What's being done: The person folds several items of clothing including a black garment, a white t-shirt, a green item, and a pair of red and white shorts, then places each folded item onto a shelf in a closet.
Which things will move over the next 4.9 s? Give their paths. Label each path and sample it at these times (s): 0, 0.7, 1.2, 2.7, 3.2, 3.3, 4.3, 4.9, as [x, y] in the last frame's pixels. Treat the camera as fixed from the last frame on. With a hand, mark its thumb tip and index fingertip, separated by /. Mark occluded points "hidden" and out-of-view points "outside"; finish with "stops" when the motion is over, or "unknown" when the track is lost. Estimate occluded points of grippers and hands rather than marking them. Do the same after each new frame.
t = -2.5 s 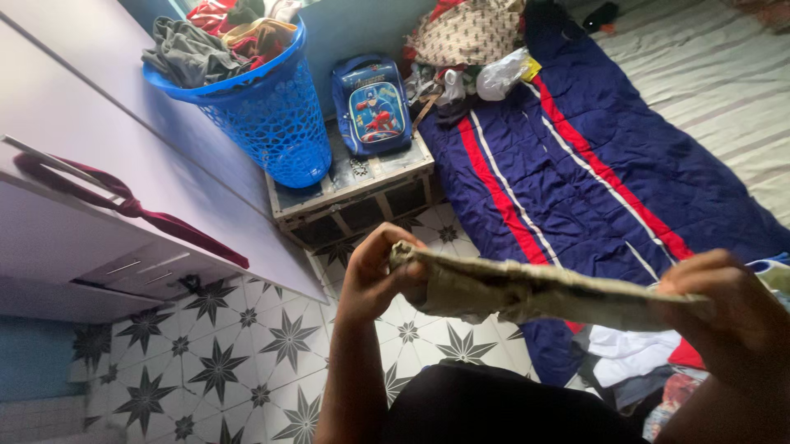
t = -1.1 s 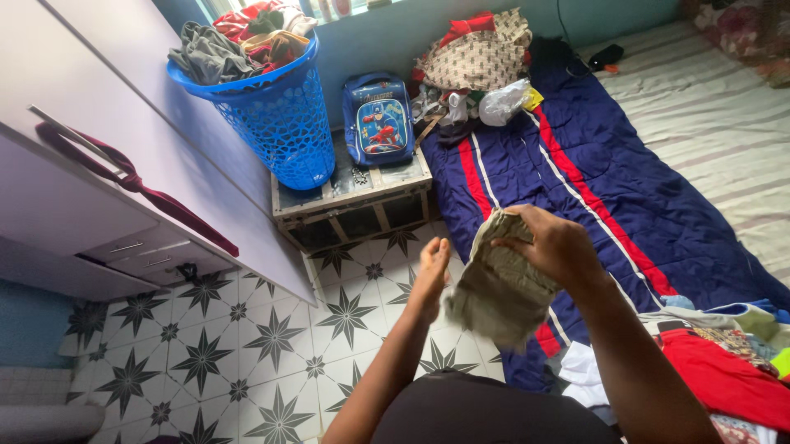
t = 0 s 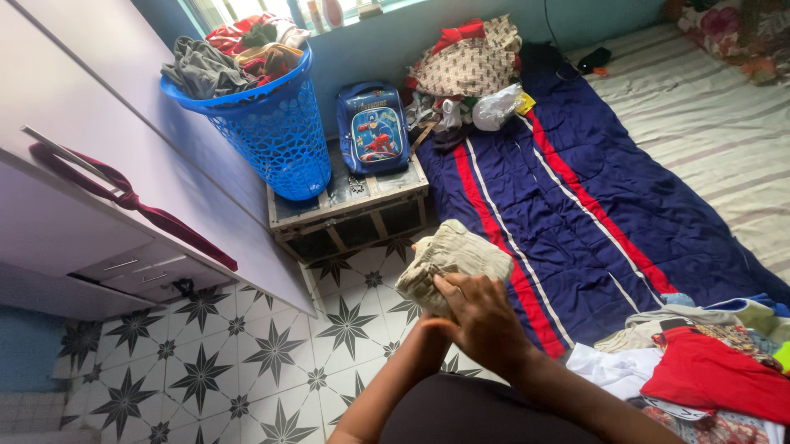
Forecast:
khaki green shorts: [454, 263] [490, 268] [495, 278] [318, 287] [263, 339] [250, 349] [103, 354] [53, 346]
left hand: [432, 253]/[463, 248] [431, 255]/[482, 230] [430, 286]/[477, 252] [283, 301]/[334, 267] [217, 355]/[267, 303] [205, 364]/[251, 313] [100, 355]/[110, 345] [63, 339]/[84, 330]
right hand: [435, 317]/[439, 279] [479, 293]/[475, 291] [494, 336]/[492, 291] [336, 316]/[340, 276] [295, 322]/[295, 329] [279, 328]/[281, 341] [159, 370]/[146, 326] [87, 361]/[111, 325]

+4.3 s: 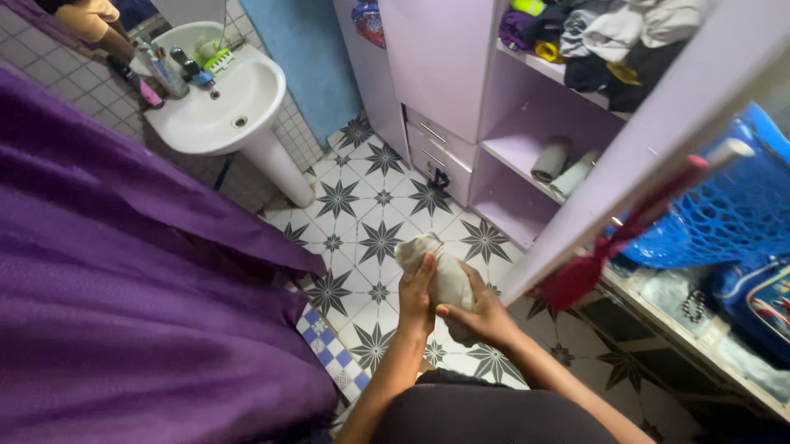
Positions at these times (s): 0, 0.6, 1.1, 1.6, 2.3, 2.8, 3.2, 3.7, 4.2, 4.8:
khaki green shorts: [441, 271] [401, 197] [507, 186] [525, 183] [548, 174] [548, 174] [548, 174] hidden hidden hidden
left hand: [429, 258]/[431, 247] [399, 187]/[408, 189] [418, 172]/[413, 176] [406, 173]/[409, 181] [434, 181]/[443, 188] [506, 279]/[510, 287] [586, 381]/[598, 389] outside outside outside
right hand: [440, 310]/[459, 259] [400, 224]/[426, 209] [501, 197]/[519, 211] [531, 192]/[552, 200] [481, 233]/[493, 229] [492, 273]/[484, 268] [580, 388]/[592, 370] outside outside outside

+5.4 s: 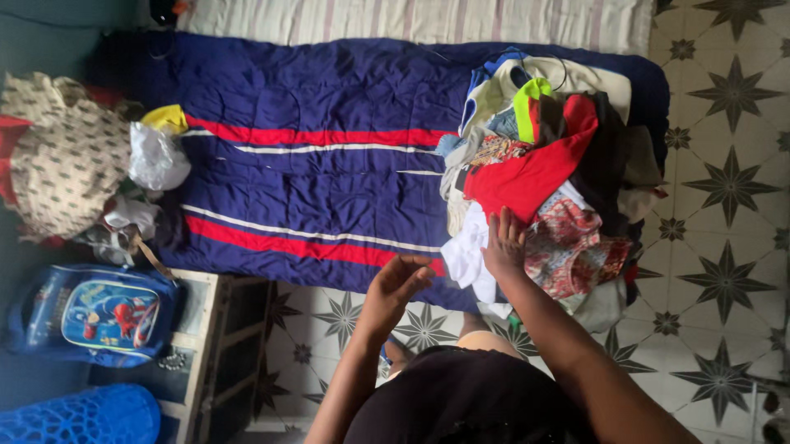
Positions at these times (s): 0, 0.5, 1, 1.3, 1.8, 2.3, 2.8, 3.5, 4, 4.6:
red shorts with black and white waistband: [528, 175] [532, 167] [438, 222] [358, 287] [290, 371] [275, 394] [312, 378] outside outside [268, 415]
left hand: [424, 273]/[426, 263] [436, 265]/[439, 255] [453, 324]/[457, 295] [328, 328]/[296, 282] [245, 359]/[252, 346] [272, 402]/[257, 368] [273, 397]/[260, 370] outside outside [261, 392]/[227, 390]
right hand: [481, 248]/[494, 212] [509, 191]/[511, 180] [476, 198]/[465, 197] [383, 271]/[375, 275] [307, 352]/[296, 347] [283, 402]/[281, 375] [327, 313]/[317, 305] [386, 349]/[380, 339] outside/[205, 420] [268, 400]/[225, 350]

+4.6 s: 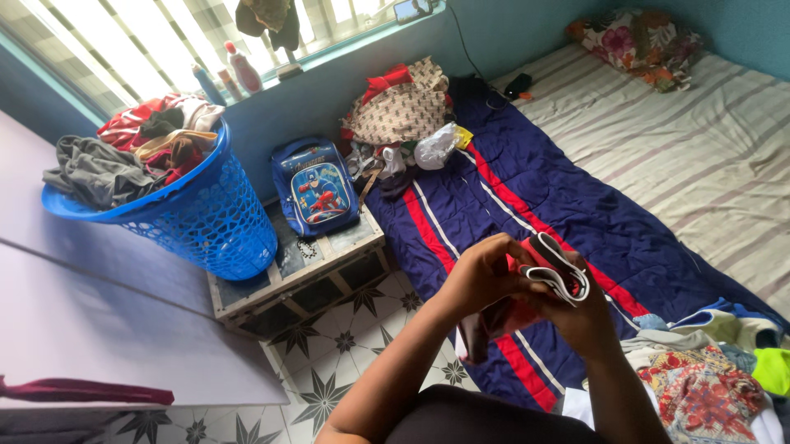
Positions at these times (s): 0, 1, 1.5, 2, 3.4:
red shorts with black and white waistband: [518, 302] [552, 326] [554, 322] [544, 301] [555, 302]
left hand: [534, 288]/[525, 266] [524, 332]/[521, 312] [486, 316]/[476, 297] [465, 274]/[463, 265] [507, 306]/[506, 264]
right hand: [524, 296]/[541, 250] [577, 312]/[579, 280] [595, 302]/[604, 268] [605, 296]/[616, 266] [608, 286]/[617, 273]

